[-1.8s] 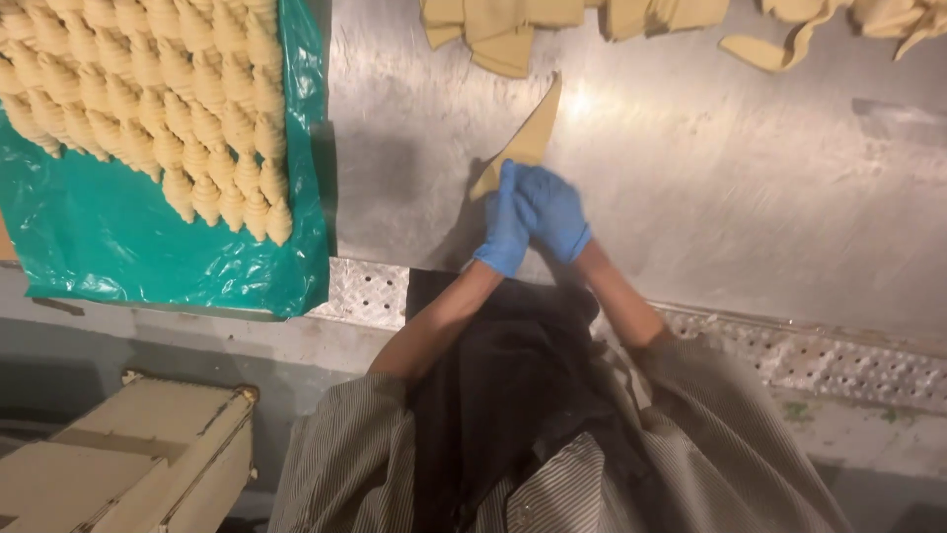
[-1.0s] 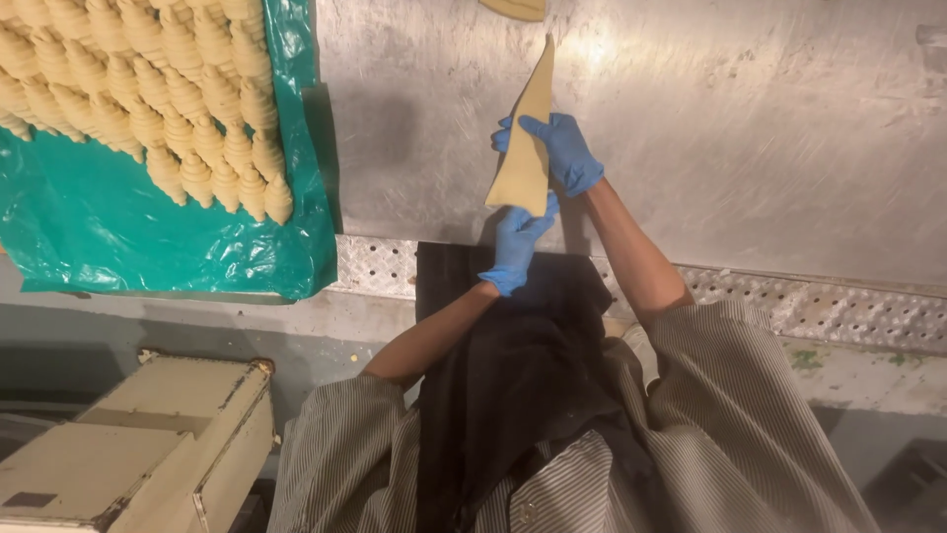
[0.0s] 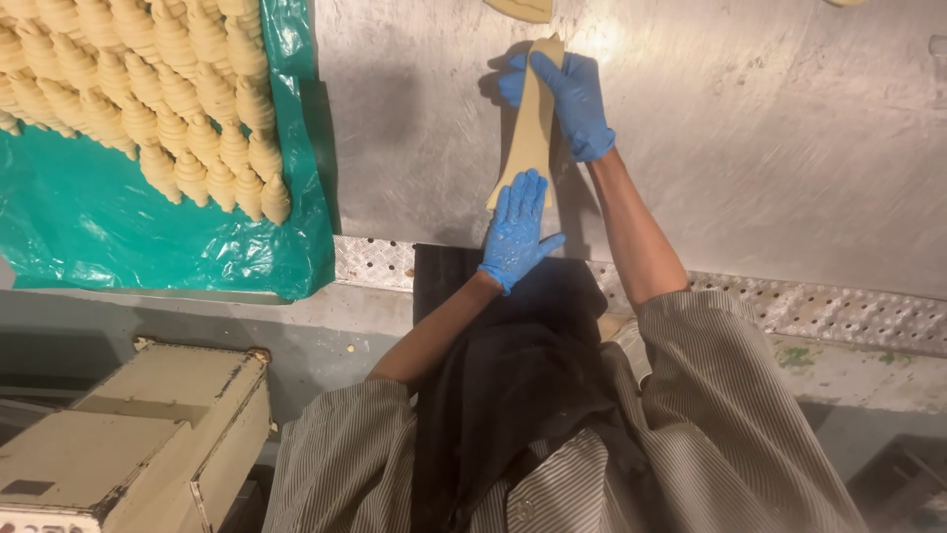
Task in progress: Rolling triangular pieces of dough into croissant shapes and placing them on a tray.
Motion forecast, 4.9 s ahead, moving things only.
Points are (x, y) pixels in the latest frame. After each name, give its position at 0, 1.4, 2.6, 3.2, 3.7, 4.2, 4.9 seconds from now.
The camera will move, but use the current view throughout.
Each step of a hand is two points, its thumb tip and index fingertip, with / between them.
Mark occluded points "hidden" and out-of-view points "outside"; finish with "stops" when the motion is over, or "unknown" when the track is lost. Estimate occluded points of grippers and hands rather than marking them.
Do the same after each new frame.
triangular croissant dough piece: (531, 133) (536, 94) (516, 116) (513, 118) (519, 113) (518, 109) (516, 123)
left hand: (565, 234)/(541, 178) (561, 237)/(546, 176) (520, 248)/(503, 183) (516, 246)/(503, 179) (518, 235)/(510, 163) (514, 226)/(511, 158) (501, 179)/(510, 158)
right hand: (534, 58)/(518, 62) (574, 30)/outside (501, 228)/(513, 185) (502, 224)/(510, 178) (503, 215)/(512, 170) (506, 207)/(514, 162) (516, 181)/(517, 163)

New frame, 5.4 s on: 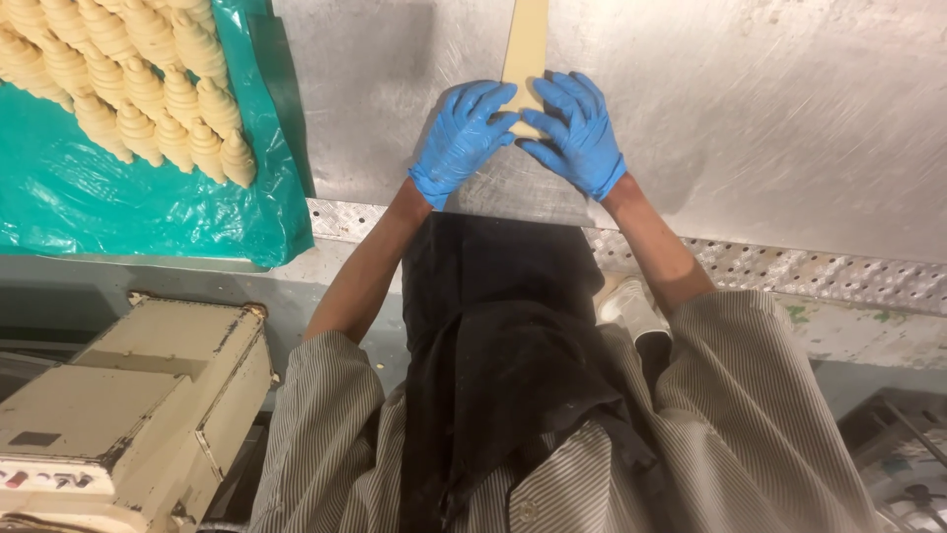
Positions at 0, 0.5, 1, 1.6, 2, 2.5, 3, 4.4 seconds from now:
triangular croissant dough piece: (524, 81) (525, 71) (527, 45) (561, 91) (568, 157) (563, 196) (572, 195) (571, 188)
left hand: (508, 141)/(514, 116) (513, 126)/(521, 96) (520, 113)/(543, 67) (536, 88)/(557, 63) (551, 177)/(567, 121) (553, 221)/(580, 172) (553, 224)/(579, 171) (560, 221)/(586, 167)
right hand: (521, 145)/(522, 116) (521, 125)/(525, 99) (525, 115)/(534, 88) (572, 104)/(586, 81) (583, 170)/(602, 161) (575, 200)/(599, 185) (588, 197)/(612, 184) (597, 183)/(621, 185)

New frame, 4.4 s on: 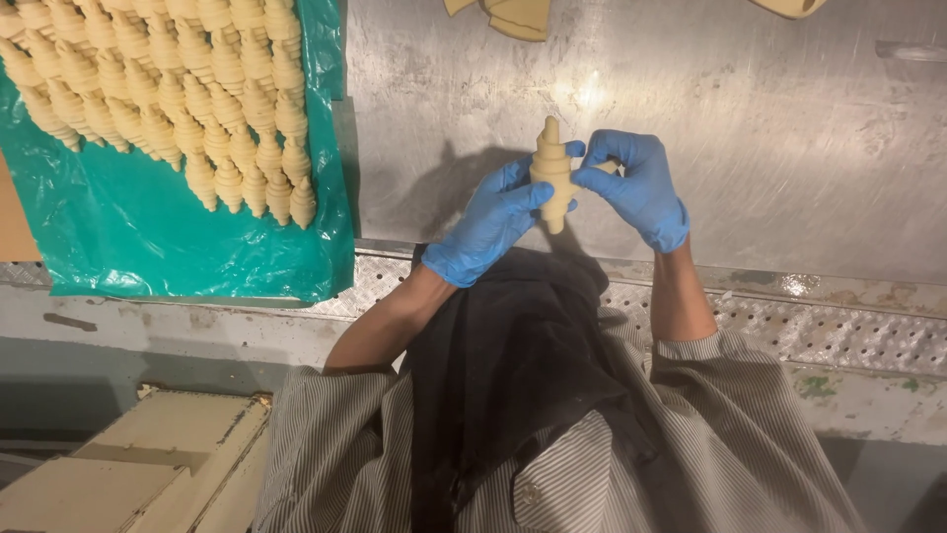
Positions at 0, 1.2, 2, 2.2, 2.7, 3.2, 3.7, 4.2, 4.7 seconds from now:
triangular croissant dough piece: (552, 173) (542, 161) (191, 187) (157, 173) (198, 158) (185, 177) stops
triangular croissant dough piece: hidden hidden hidden hidden hidden hidden outside (520, 151) (505, 195)
left hand: (544, 189)/(562, 157) (537, 181)/(542, 145) (236, 199)/(228, 182) (180, 183)/(154, 161) (217, 174)/(176, 146) (511, 157)/(500, 109) (549, 129)/(528, 94) (521, 197)/(519, 190) (521, 259)/(514, 277)
right hand: (573, 175)/(592, 175) (557, 165)/(567, 173) (412, 134)/(408, 118) (466, 122)/(466, 106) (604, 102)/(606, 102) outside outside (558, 191)/(551, 184) (496, 167)/(483, 172)

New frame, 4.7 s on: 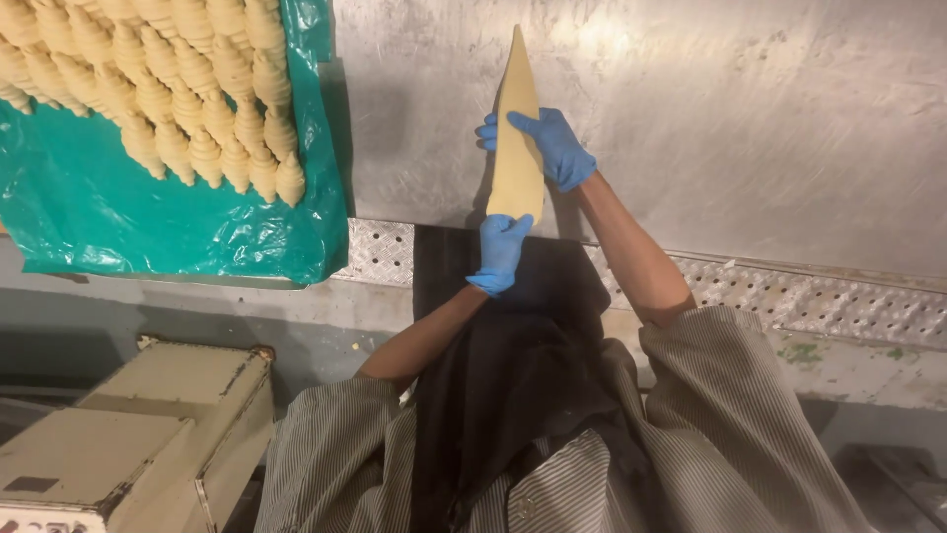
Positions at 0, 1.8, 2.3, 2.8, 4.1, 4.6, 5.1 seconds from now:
triangular croissant dough piece: (516, 145) (524, 70) (523, 72) (519, 89) (530, 132) (526, 116) (525, 114)
left hand: (529, 217)/(521, 237) (564, 225)/(542, 164) (566, 227)/(546, 162) (543, 225)/(507, 161) (532, 253)/(524, 198) (520, 237)/(526, 174) (517, 218)/(521, 168)

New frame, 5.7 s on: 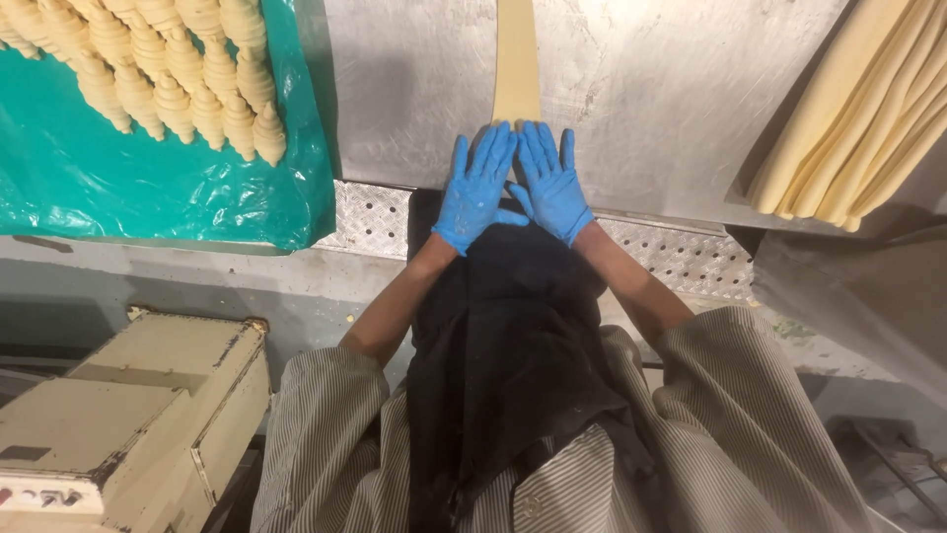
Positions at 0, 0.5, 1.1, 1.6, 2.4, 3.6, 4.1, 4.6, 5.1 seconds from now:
triangular croissant dough piece: (516, 77) (512, 71) (509, 78) (510, 72) (511, 57) (564, 135) (592, 182) (603, 179) (623, 184)
left hand: (521, 220)/(511, 135) (526, 204)/(513, 117) (497, 139)/(511, 118) (508, 135)/(511, 99) (511, 117)/(518, 85) (547, 146)/(564, 113) (572, 190)/(593, 150) (591, 197)/(609, 160) (607, 201)/(633, 162)
right hand: (509, 185)/(520, 134) (517, 153)/(516, 121) (511, 141)/(518, 125) (515, 132)/(518, 114) (517, 119)/(519, 93) (568, 140)/(579, 128) (607, 178)/(629, 175) (608, 190)/(621, 171) (630, 187)/(646, 178)

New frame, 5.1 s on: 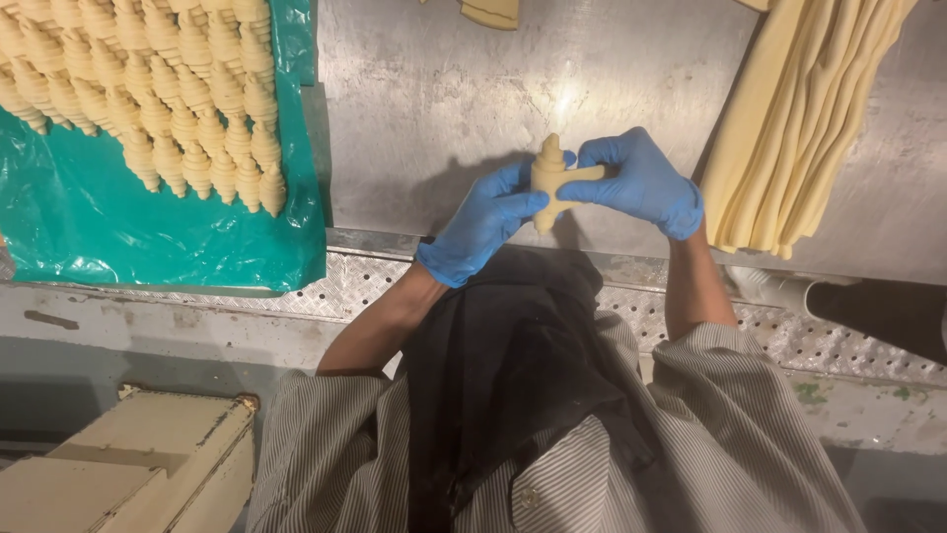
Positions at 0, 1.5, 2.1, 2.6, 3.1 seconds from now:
triangular croissant dough piece: (550, 181) (561, 176) (563, 176) (566, 166) (455, 148)
left hand: (541, 197)/(562, 170) (554, 191)/(573, 155) (562, 188)/(575, 155) (550, 180)/(561, 144) (442, 160)/(456, 128)
right hand: (563, 192)/(578, 188) (576, 176)/(583, 172) (577, 174)/(587, 175) (594, 161)/(597, 170) (458, 132)/(455, 100)

